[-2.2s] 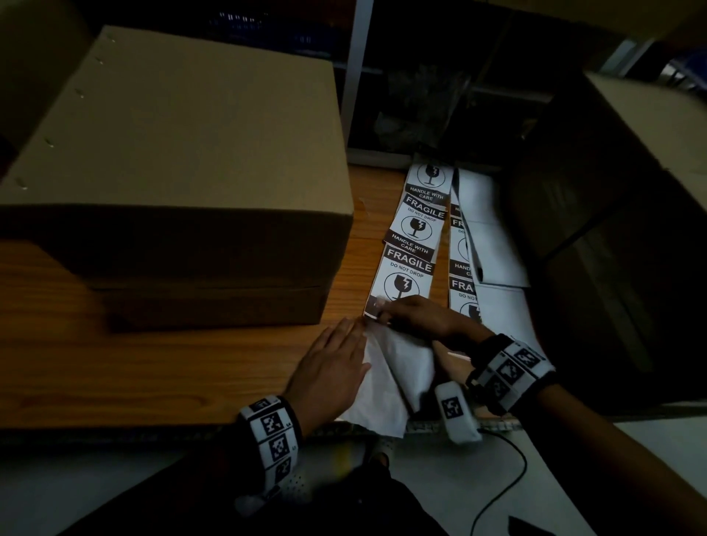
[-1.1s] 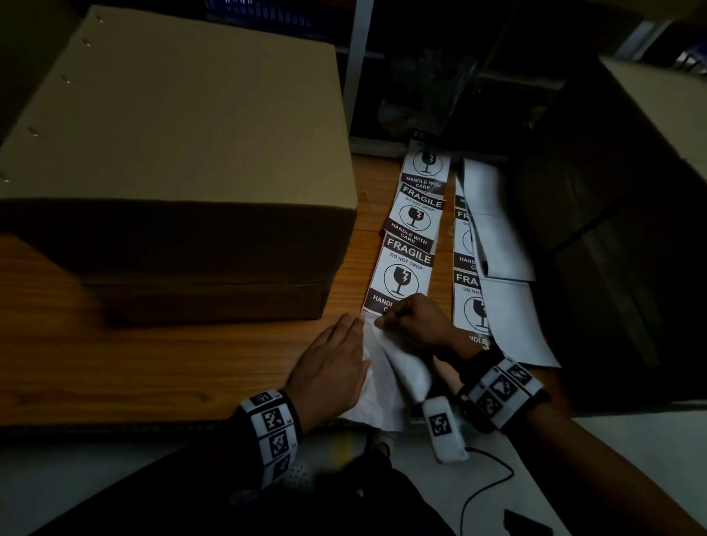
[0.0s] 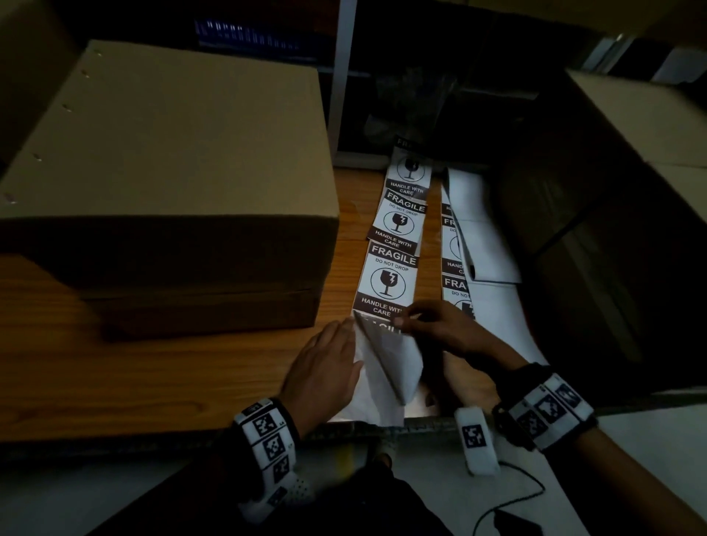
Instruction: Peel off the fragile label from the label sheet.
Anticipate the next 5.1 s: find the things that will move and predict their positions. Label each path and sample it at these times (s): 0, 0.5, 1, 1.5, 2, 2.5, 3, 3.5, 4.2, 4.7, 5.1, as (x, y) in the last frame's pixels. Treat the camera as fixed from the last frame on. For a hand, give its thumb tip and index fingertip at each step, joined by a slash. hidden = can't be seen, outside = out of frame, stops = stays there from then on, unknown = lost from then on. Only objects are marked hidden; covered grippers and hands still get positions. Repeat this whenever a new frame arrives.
strip of fragile labels: (393, 253) (399, 264) (413, 260) (406, 264) (401, 265) (403, 265) (396, 267) (396, 266) (399, 250) (397, 244) (398, 244)
single fragile label: (395, 356) (389, 366) (381, 351) (383, 354) (383, 358) (390, 363) (384, 359) (384, 353) (403, 322) (390, 316) (390, 313)
left hand: (363, 366)/(352, 329) (357, 368)/(359, 333) (366, 385)/(372, 370) (378, 381)/(380, 373) (379, 378)/(376, 381) (396, 395)/(388, 394) (396, 349)/(382, 355) (389, 334)/(384, 344) (407, 299)/(408, 310) (389, 294)/(386, 310) (385, 288)/(390, 302)
right hand: (395, 318)/(396, 325) (419, 365)/(389, 350) (414, 360)/(393, 337) (400, 391)/(397, 375) (394, 400)/(400, 424) (387, 408)/(388, 418) (397, 406)/(397, 417) (412, 410)/(411, 419) (387, 360)/(410, 339) (377, 363)/(413, 340) (375, 374)/(414, 342)

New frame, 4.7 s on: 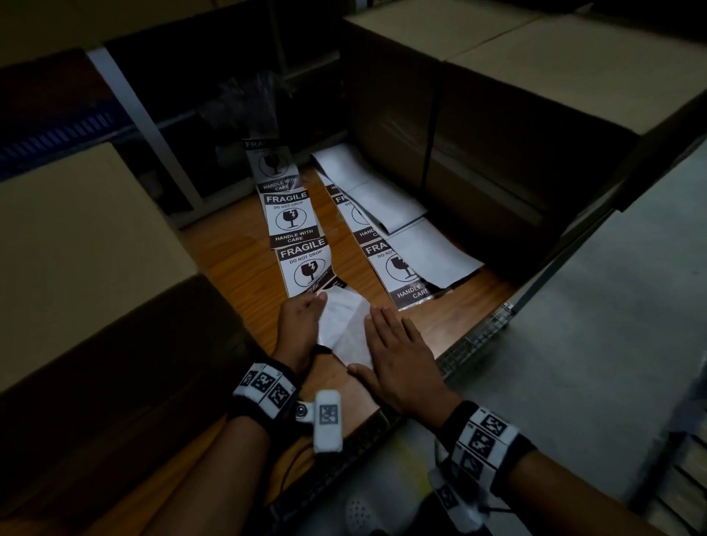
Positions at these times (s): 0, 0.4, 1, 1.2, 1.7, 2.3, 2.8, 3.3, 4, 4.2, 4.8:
strip of fragile labels: (300, 249) (300, 248) (306, 246) (319, 244) (329, 245) (327, 245) (360, 246) (360, 250) (362, 250) (359, 252) (356, 255)
single fragile label: (337, 313) (334, 310) (351, 320) (360, 315) (348, 317) (336, 335) (353, 329) (362, 325) (369, 331) (371, 333) (373, 336)
left hand: (323, 295)/(330, 310) (316, 292)/(327, 301) (362, 303)/(352, 321) (368, 335)/(359, 320) (379, 358)/(368, 343) (385, 376)/(380, 380) (390, 393)/(374, 375) (390, 401)/(373, 381) (382, 361)/(349, 349) (388, 356)/(337, 340) (385, 365)/(340, 365)
right hand: (348, 362)/(369, 319) (352, 371)/(371, 320) (366, 332)/(356, 273) (369, 330)/(364, 323) (363, 321)/(373, 314) (337, 358)/(339, 332) (334, 322)/(352, 320) (349, 306)/(375, 296) (355, 303)/(378, 312) (358, 305)/(379, 316) (369, 308)/(372, 321)

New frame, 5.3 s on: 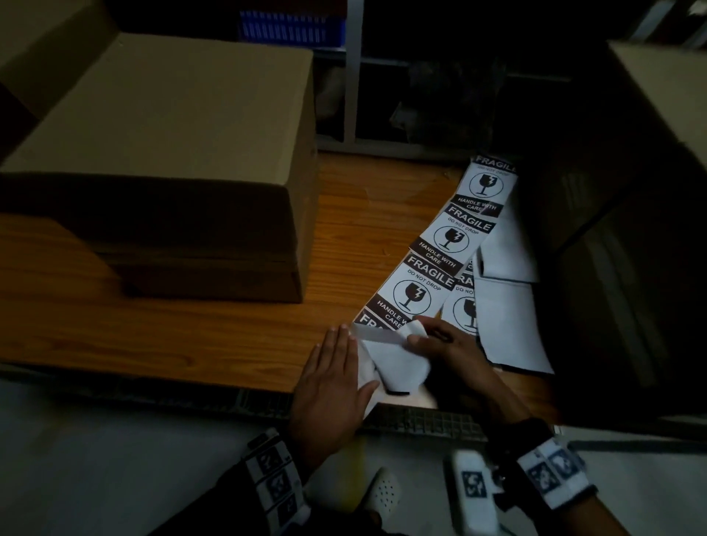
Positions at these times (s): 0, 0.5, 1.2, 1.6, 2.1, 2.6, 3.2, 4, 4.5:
strip of fragile labels: (431, 272) (423, 269) (414, 270) (418, 273) (422, 273) (417, 273) (407, 273) (396, 273) (401, 273)
single fragile label: (397, 357) (383, 365) (389, 366) (389, 377) (389, 384) (377, 376) (385, 375) (382, 382) (378, 392)
left hand: (378, 378)/(349, 339) (373, 389)/(348, 352) (369, 425)/(338, 361) (368, 394)/(338, 365) (356, 366)/(351, 341) (348, 381)/(354, 352) (340, 388)/(344, 362) (337, 378)/(343, 360) (328, 386)/(341, 356)
right hand: (407, 346)/(407, 322) (352, 322)/(371, 330) (362, 329)/(364, 336) (368, 336)/(391, 351) (372, 332)/(375, 342) (384, 312)/(392, 327) (365, 327)/(370, 319) (353, 332)/(368, 320) (359, 334)/(367, 339)

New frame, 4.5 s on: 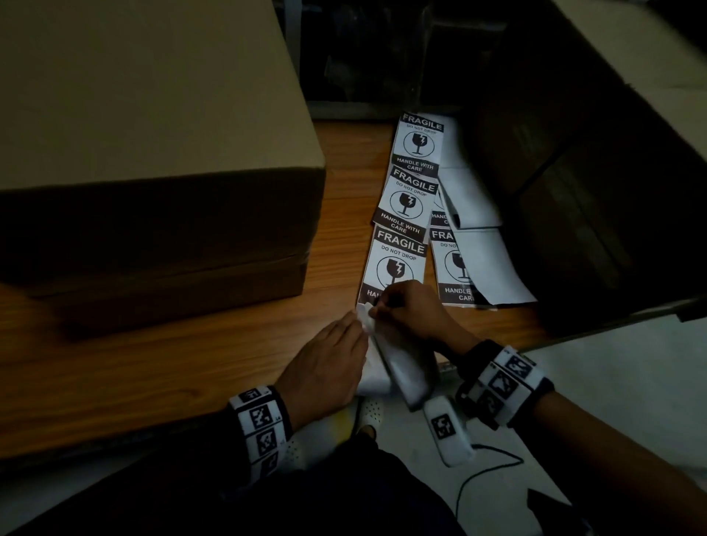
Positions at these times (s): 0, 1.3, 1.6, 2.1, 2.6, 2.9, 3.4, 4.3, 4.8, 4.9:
strip of fragile labels: (399, 241) (409, 227) (410, 226) (408, 229) (406, 228) (407, 228) (408, 228) (412, 229) (408, 226) (407, 223)
single fragile label: (404, 360) (409, 346) (405, 346) (407, 350) (412, 347) (412, 350) (417, 351) (422, 348) (419, 345) (413, 345)
left hand: (352, 370)/(357, 337) (389, 330)/(382, 277) (390, 330)/(382, 277) (386, 330)/(381, 278) (394, 332)/(381, 276) (396, 331)/(381, 276) (395, 333)/(381, 277) (398, 332)/(383, 272) (411, 330)/(403, 276) (404, 334)/(393, 278)
right hand: (370, 311)/(378, 313) (404, 298)/(409, 321) (409, 301)/(409, 320) (384, 286)/(401, 321) (403, 306)/(417, 334) (410, 306)/(423, 335) (421, 307)/(424, 332) (435, 314)/(433, 333) (433, 307)/(432, 323) (425, 310)/(427, 316)

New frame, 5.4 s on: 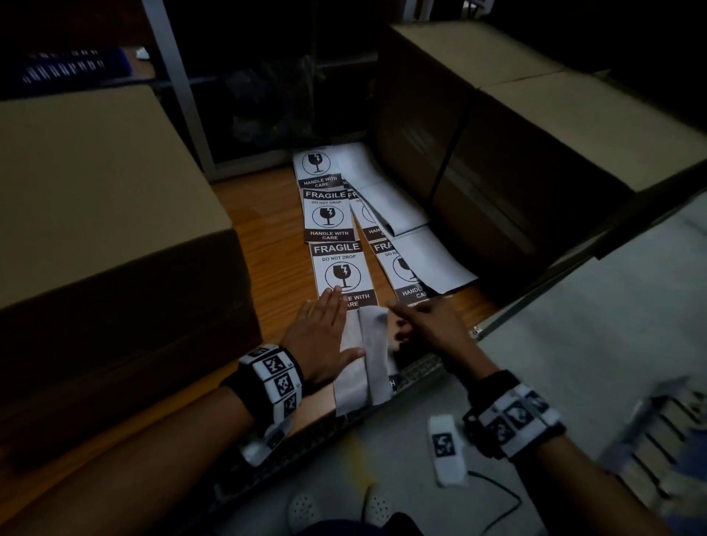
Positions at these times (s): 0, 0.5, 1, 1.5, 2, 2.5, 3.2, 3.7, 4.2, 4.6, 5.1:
strip of fragile labels: (336, 248) (334, 247) (339, 248) (338, 247) (324, 248) (322, 245) (325, 245) (295, 249) (289, 245) (303, 241) (286, 240)
single fragile label: (376, 354) (380, 354) (383, 355) (378, 355) (382, 352) (376, 351) (377, 351) (378, 342) (388, 324) (386, 316) (378, 327)
left hand: (365, 345)/(346, 296) (364, 345)/(351, 299) (364, 346)/(352, 301) (363, 344)/(352, 298) (368, 340)/(349, 293) (367, 340)/(349, 294) (366, 345)/(350, 295) (369, 336)/(338, 290) (363, 320)/(338, 278) (371, 326)/(354, 278) (368, 329)/(347, 279)
right hand: (387, 302)/(396, 327) (375, 314)/(381, 336) (383, 319)/(384, 334) (423, 316)/(422, 330) (381, 306)/(382, 321) (380, 306)/(380, 326) (389, 325)/(385, 332) (375, 314)/(388, 307) (379, 308)/(383, 302) (374, 290)/(373, 294) (358, 271)/(368, 295)

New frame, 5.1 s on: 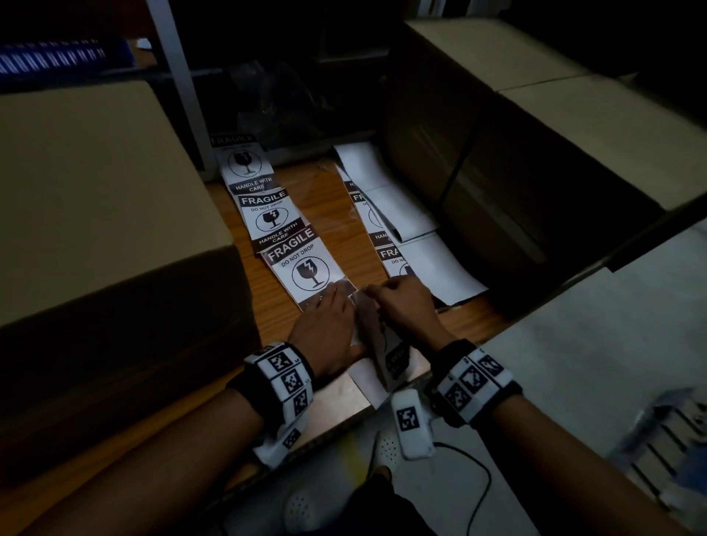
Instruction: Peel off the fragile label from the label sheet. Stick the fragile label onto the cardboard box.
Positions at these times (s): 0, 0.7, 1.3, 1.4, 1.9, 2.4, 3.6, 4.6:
strip of fragile labels: (289, 245) (279, 248) (281, 247) (281, 247) (281, 249) (283, 250) (308, 253) (348, 252)
single fragile label: (383, 340) (379, 325) (381, 326) (382, 325) (395, 330) (415, 340) (482, 320) (455, 214)
left hand: (373, 341)/(352, 288) (372, 340)/(349, 287) (373, 341)/(348, 288) (373, 342)/(348, 289) (375, 343)/(348, 289) (373, 343)/(347, 290) (373, 315)/(358, 297) (449, 315)/(439, 237)
right hand: (364, 281)/(374, 306) (378, 304)/(389, 324) (388, 304)/(393, 321) (390, 304)/(395, 318) (407, 310)/(408, 332) (436, 327)/(432, 337) (499, 318)/(483, 344) (460, 213)/(434, 239)

